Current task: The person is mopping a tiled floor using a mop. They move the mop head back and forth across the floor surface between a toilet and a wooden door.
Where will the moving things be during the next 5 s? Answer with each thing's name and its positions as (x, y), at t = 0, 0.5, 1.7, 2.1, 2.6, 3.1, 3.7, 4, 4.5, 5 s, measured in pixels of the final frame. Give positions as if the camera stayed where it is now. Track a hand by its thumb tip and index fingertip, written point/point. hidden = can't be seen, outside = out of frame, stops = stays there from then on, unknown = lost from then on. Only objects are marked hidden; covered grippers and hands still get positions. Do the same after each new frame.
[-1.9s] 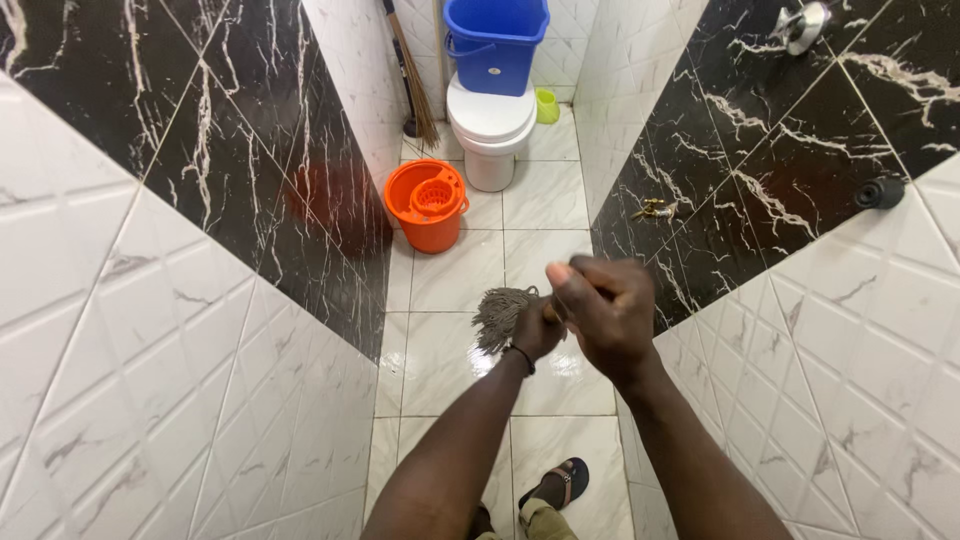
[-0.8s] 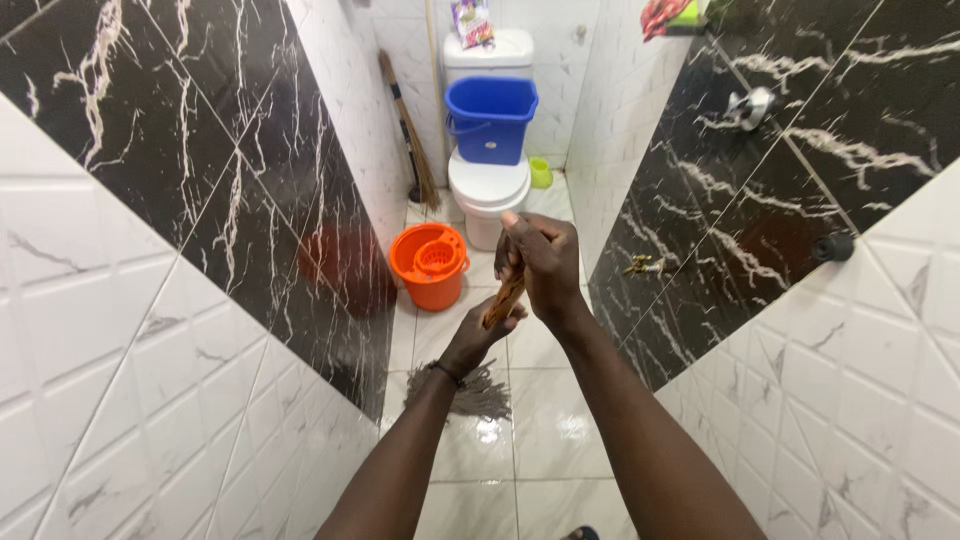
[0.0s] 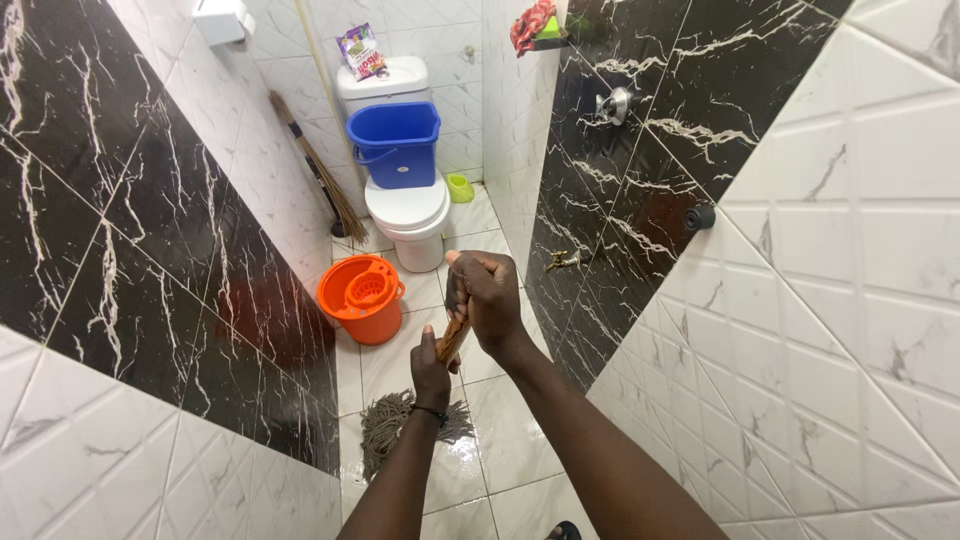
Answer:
grey string mop with wooden handle: (396, 420) (389, 420) (372, 438) (360, 450) (365, 447) (364, 443) (427, 406) (477, 380) (434, 403) (364, 432)
left hand: (423, 328)/(456, 356) (423, 326)/(452, 354) (424, 333)/(453, 354) (413, 331)/(444, 356) (415, 333)/(446, 359) (435, 344)/(462, 371) (500, 332)/(518, 351) (546, 329)/(560, 350) (546, 340)/(541, 343) (460, 357)/(462, 369)
right hand: (456, 257)/(470, 293) (452, 250)/(466, 287) (391, 269)/(370, 279) (369, 271)/(349, 280) (382, 273)/(377, 311) (437, 282)/(460, 319) (522, 262)/(535, 307) (586, 274)/(587, 316) (647, 222)/(644, 251) (516, 262)/(531, 298)

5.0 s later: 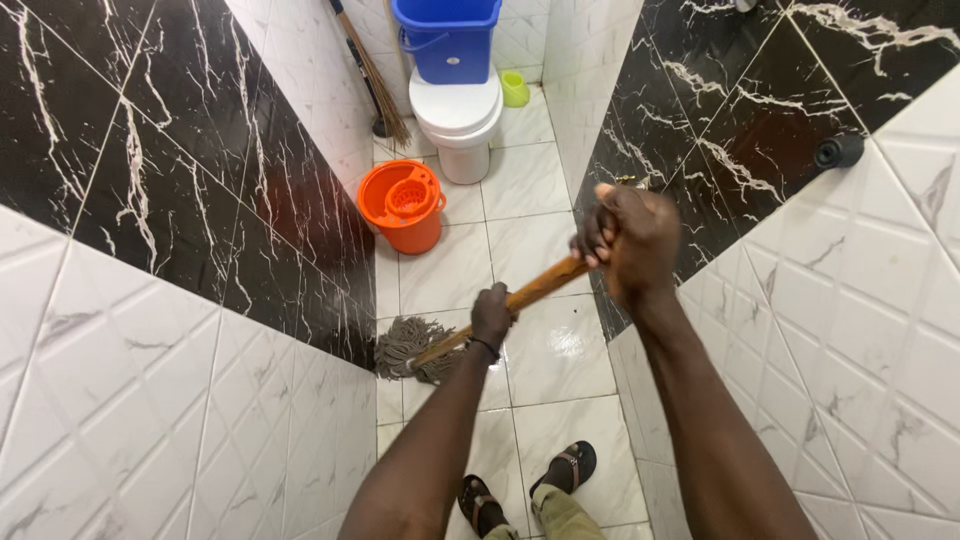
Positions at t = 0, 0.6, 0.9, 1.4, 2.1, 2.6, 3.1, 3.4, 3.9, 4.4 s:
grey string mop with wooden handle: (415, 359) (556, 327) (553, 333) (564, 337) (560, 253) (558, 293) (422, 337) (378, 352) (494, 367) (589, 381)
left hand: (510, 291)/(511, 302) (654, 299)/(667, 326) (695, 341)/(698, 368) (667, 306)/(665, 318) (604, 254)/(611, 270) (679, 308)/(669, 317) (559, 329)/(556, 322) (490, 310)/(490, 331) (578, 320)/(588, 347) (656, 331)/(651, 358)
right hand: (607, 188)/(621, 233) (819, 234)/(817, 310) (942, 311)/(912, 375) (871, 224)/(840, 299) (728, 217)/(726, 269) (903, 222)/(872, 274) (710, 213)/(696, 253) (587, 215)/(587, 260) (687, 249)/(676, 311) (824, 315)/(786, 355)

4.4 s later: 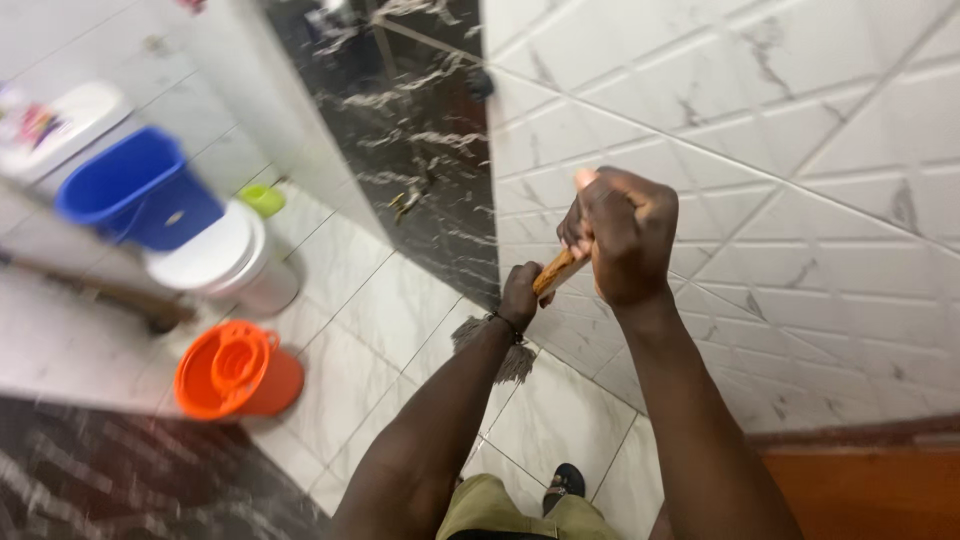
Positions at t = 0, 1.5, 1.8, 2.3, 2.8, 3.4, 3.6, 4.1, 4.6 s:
grey string mop with wooden handle: (511, 357) (397, 308) (402, 292) (461, 297) (497, 314) (503, 318) (555, 334) (649, 345) (628, 328)
left hand: (534, 263)/(549, 286) (477, 297)/(481, 318) (488, 310)/(495, 307) (563, 373)/(563, 385) (606, 427)/(606, 430) (619, 448)/(613, 461) (657, 454)/(648, 465) (676, 468)/(655, 479) (688, 482)/(673, 486)
right hand: (587, 184)/(593, 234) (472, 262)/(464, 302) (492, 285)/(492, 326) (516, 331)/(481, 390) (647, 439)/(592, 467) outside outside (654, 494)/(603, 510) (786, 509)/(714, 491)

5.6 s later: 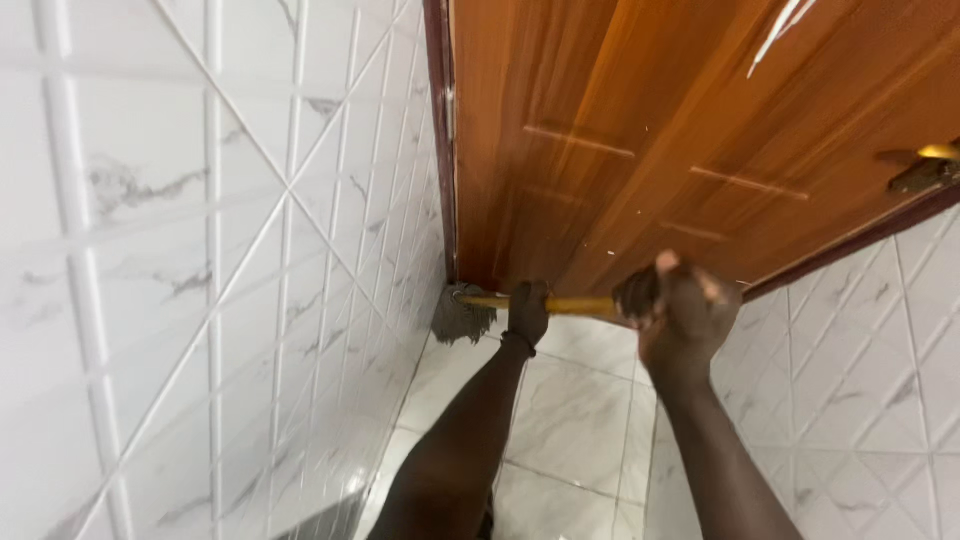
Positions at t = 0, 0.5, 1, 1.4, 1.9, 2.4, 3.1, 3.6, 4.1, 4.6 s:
grey string mop with wooden handle: (462, 305) (432, 405) (483, 300) (569, 302) (663, 339) (549, 303) (511, 356) (530, 362) (639, 351) (656, 383)
left hand: (543, 281)/(545, 292) (575, 342)/(573, 345) (558, 295)/(560, 313) (650, 319)/(649, 334) (733, 369)/(728, 372) (628, 339)/(626, 338) (624, 354)/(625, 362) (580, 305)/(584, 312) (666, 318)/(675, 330) (738, 359)/(733, 373)
right hand: (667, 263)/(674, 315) (777, 244)/(782, 281) (700, 323)/(702, 370) (846, 334)/(839, 400) outside/(956, 426) (851, 366)/(825, 409) (887, 344)/(909, 406) (767, 236)/(766, 283) (828, 290)/(806, 323) outside

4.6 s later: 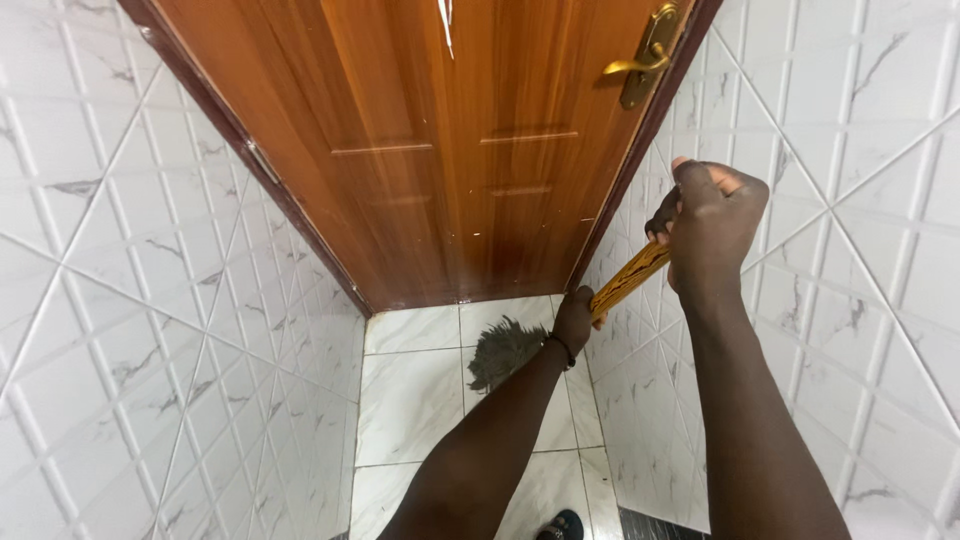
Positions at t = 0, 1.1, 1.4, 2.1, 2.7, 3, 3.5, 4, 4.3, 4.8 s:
grey string mop with wooden handle: (507, 353) (444, 368) (443, 385) (435, 419) (492, 349) (500, 389) (483, 449) (525, 362) (540, 335) (548, 398)
left hand: (597, 297)/(598, 311) (493, 313)/(505, 326) (502, 316)/(510, 335) (493, 321)/(509, 339) (542, 302)/(553, 314) (575, 321)/(578, 332) (557, 344)/(569, 357) (566, 298)/(580, 304) (582, 299)/(596, 312) (627, 331)/(634, 354)
right hand: (681, 162)/(688, 213) (506, 254)/(523, 302) (531, 212)/(542, 261) (523, 220)/(536, 258) (571, 226)/(573, 267) (634, 193)/(633, 235) (626, 192)/(632, 237) (595, 257)/(619, 310) (608, 262)/(618, 309) (736, 188)/(727, 250)

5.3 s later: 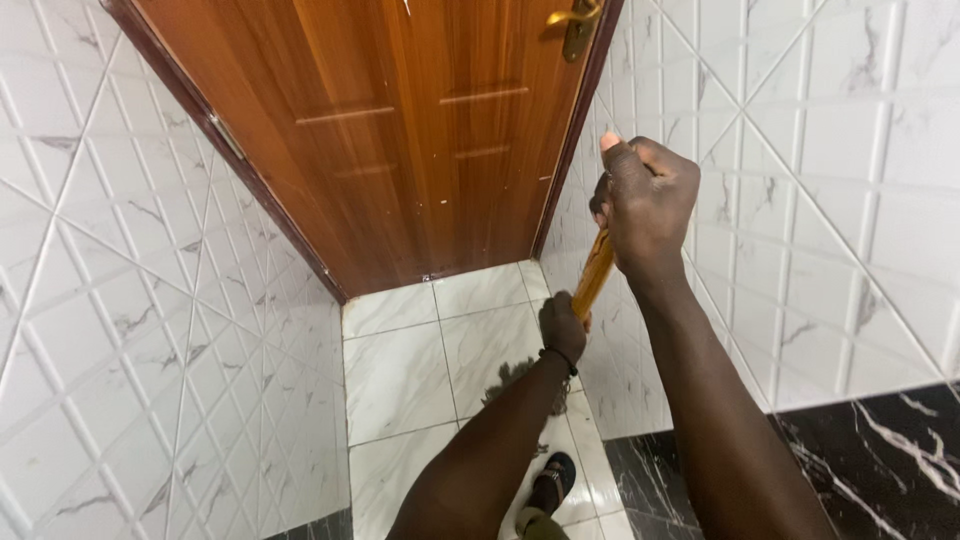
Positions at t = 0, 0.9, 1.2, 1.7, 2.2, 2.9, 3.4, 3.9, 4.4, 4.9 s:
grey string mop with wooden handle: (511, 380) (390, 375) (396, 425) (428, 512) (446, 508) outside outside outside outside outside
left hand: (563, 289)/(580, 318) (443, 306)/(458, 320) (441, 329)/(466, 348) (461, 376)/(486, 389) (483, 373)/(514, 386) (490, 441)/(512, 480) (409, 458)/(433, 480) (416, 431)/(436, 435) (505, 435)/(524, 443) (574, 420)/(579, 435)
right hand: (611, 139)/(617, 193) (439, 231)/(462, 281) (457, 228)/(476, 281) (455, 272)/(470, 323) (456, 343)/(499, 406) (476, 391)/(507, 458) (336, 458)/(370, 514) (363, 517)/outside (465, 500)/outside (607, 415)/(616, 485)

